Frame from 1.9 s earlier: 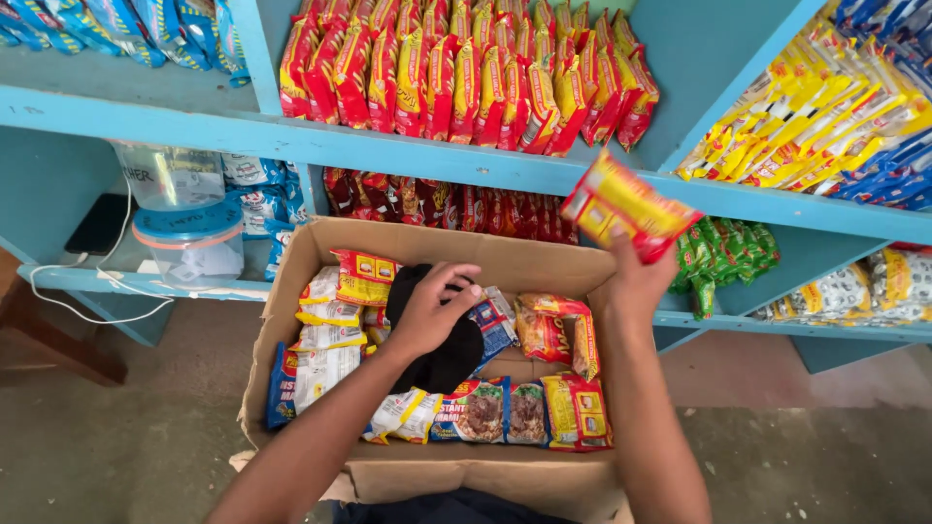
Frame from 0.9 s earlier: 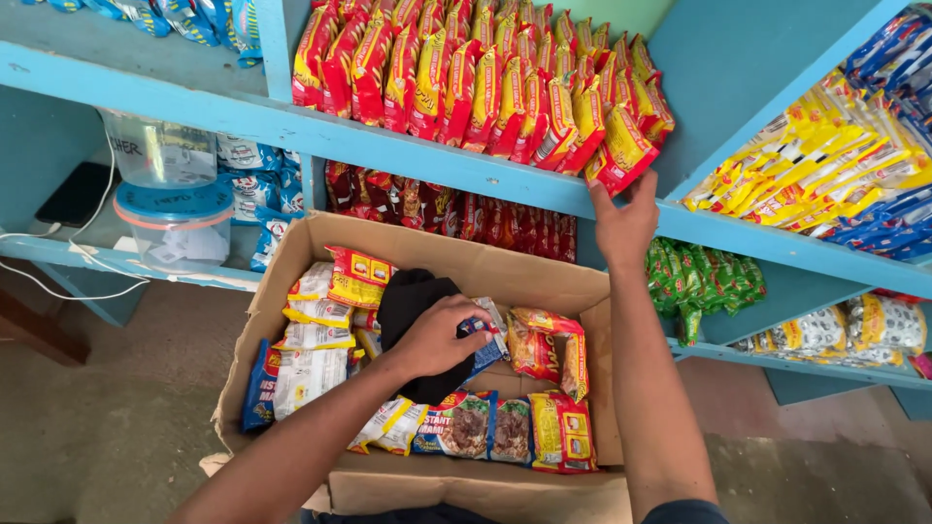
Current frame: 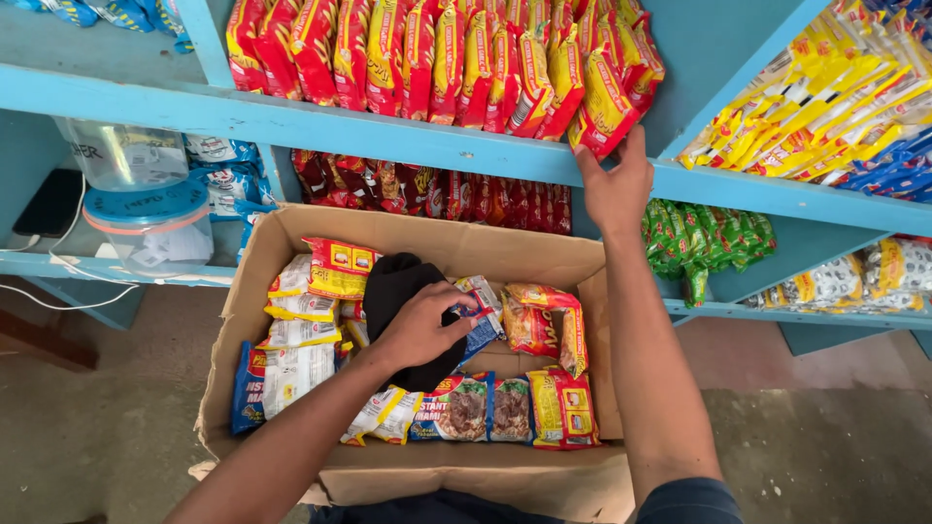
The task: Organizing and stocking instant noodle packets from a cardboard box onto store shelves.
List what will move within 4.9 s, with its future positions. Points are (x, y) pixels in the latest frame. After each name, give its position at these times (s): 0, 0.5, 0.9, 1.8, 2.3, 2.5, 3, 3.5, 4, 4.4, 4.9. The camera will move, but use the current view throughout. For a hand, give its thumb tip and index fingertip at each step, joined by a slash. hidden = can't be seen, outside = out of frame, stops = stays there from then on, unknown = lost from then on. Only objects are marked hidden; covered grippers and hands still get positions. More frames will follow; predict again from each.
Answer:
red and yellow noodle packet: (604, 108) (597, 94) (591, 87) (590, 87) (583, 85) (580, 86) (580, 90) (584, 89) (582, 86) (589, 100) (589, 100)
left hand: (472, 326)/(475, 308) (471, 327)/(474, 311) (468, 329)/(472, 315) (464, 333)/(470, 318) (465, 336)/(469, 322) (465, 337)/(471, 323) (464, 340)/(470, 326) (467, 341)/(472, 327) (466, 343)/(472, 328) (443, 282)/(448, 278) (421, 272)/(408, 252)
right hand: (577, 148)/(610, 123) (571, 138)/(603, 116) (560, 140)/(587, 116) (571, 130)/(604, 85) (576, 120)/(598, 77) (571, 124)/(595, 81) (581, 111)/(591, 102) (594, 85)/(603, 68) (601, 69)/(598, 71) (662, 120)/(645, 127) (468, 297)/(464, 289)

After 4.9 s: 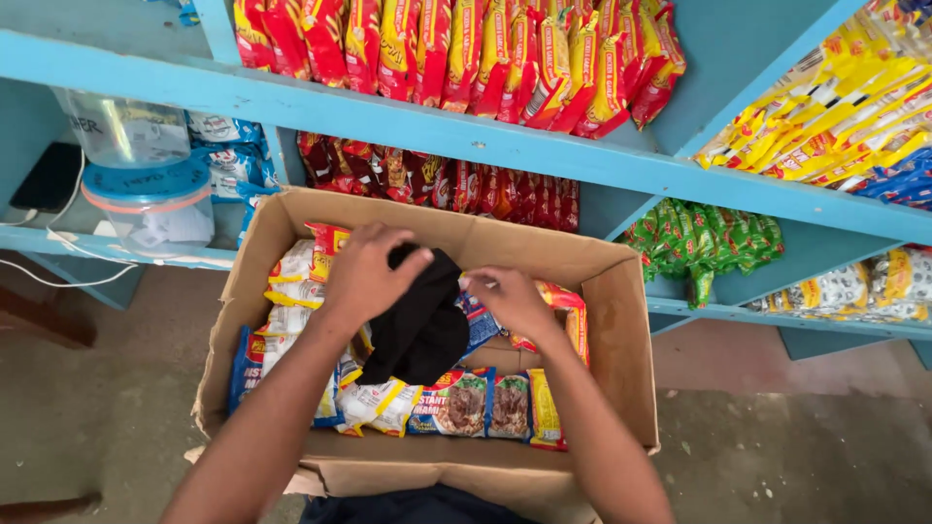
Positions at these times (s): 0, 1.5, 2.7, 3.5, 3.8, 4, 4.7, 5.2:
black cloth: (421, 319) (456, 277) (452, 281) (441, 280) (431, 277) (424, 260) (442, 281) (446, 287)
red and yellow noodle packet: (555, 297) (478, 234) (482, 298) (503, 283) (496, 260) (513, 253) (480, 298) (477, 317)
left hand: (426, 261)/(413, 240) (481, 319)/(481, 279) (470, 269)/(462, 245) (469, 270)/(451, 243) (455, 246)/(441, 243) (410, 206)/(397, 200) (460, 260)/(464, 233) (491, 298)/(495, 274)
right hand: (472, 288)/(468, 280) (508, 272)/(488, 249) (488, 270)/(465, 276) (491, 281)/(499, 243) (503, 272)/(512, 250) (525, 259)/(531, 248) (473, 291)/(480, 267) (478, 293)/(471, 289)

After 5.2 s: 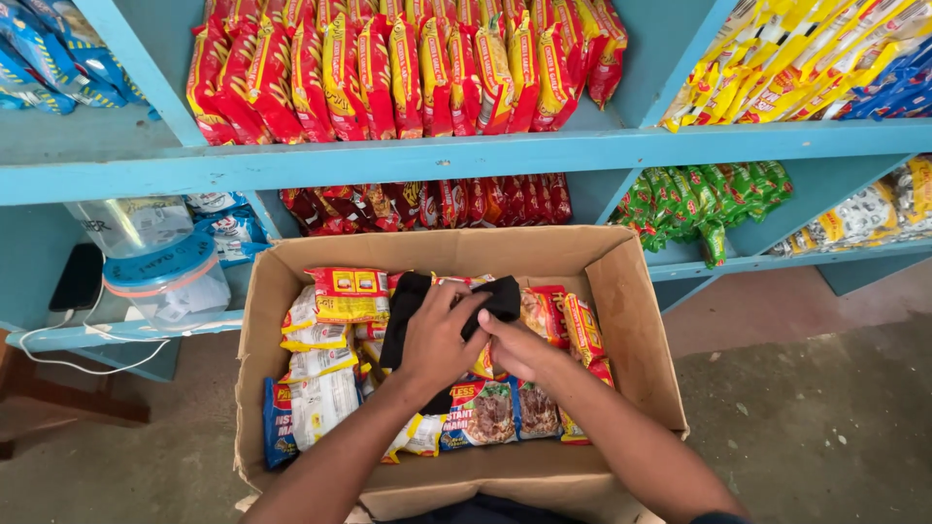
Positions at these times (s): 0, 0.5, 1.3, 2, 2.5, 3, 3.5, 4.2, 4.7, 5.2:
black cloth: (440, 320) (429, 327) (431, 333) (431, 335) (430, 330) (424, 332) (425, 326) (418, 322) (421, 326) (421, 330)
red and yellow noodle packet: (481, 342) (475, 330) (477, 327) (477, 342) (473, 332) (473, 332) (472, 325) (471, 322) (468, 326) (475, 334)
left hand: (486, 321)/(485, 297) (471, 309)/(460, 289) (463, 307)/(455, 285) (484, 326)/(481, 307) (457, 298)/(451, 273) (453, 299)/(450, 272) (445, 290)/(436, 264) (430, 279)/(424, 256) (441, 286)/(441, 263) (454, 295)/(454, 273)
right hand: (479, 316)/(475, 312) (457, 361)/(455, 315) (466, 349)/(469, 301) (475, 356)/(470, 319) (471, 356)/(462, 301) (466, 343)/(463, 313) (467, 331)/(466, 301) (474, 335)/(470, 301) (471, 342)/(467, 307) (480, 342)/(475, 309)

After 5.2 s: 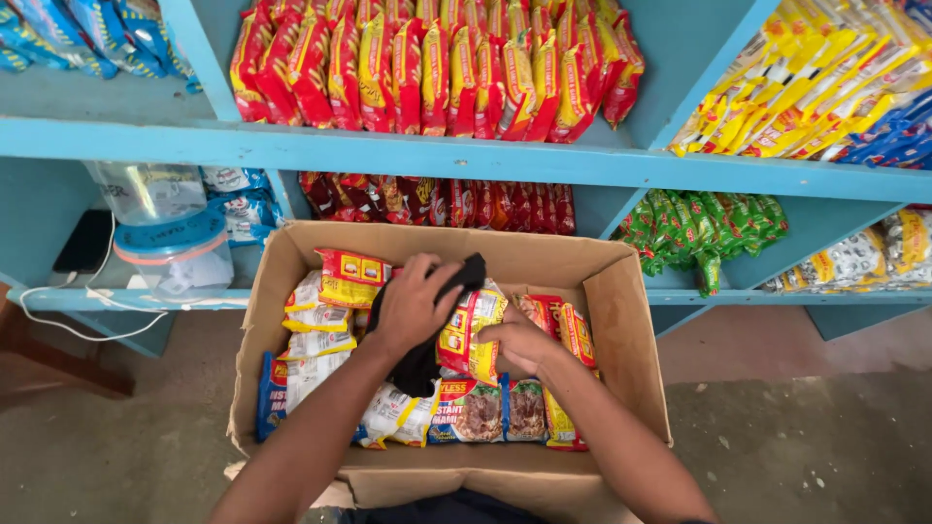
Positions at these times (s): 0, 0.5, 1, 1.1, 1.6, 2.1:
left hand: (458, 292)/(460, 270) (458, 292)/(458, 270) (476, 314)/(484, 292) (469, 303)/(472, 279) (481, 314)/(488, 291) (477, 318)/(482, 292)

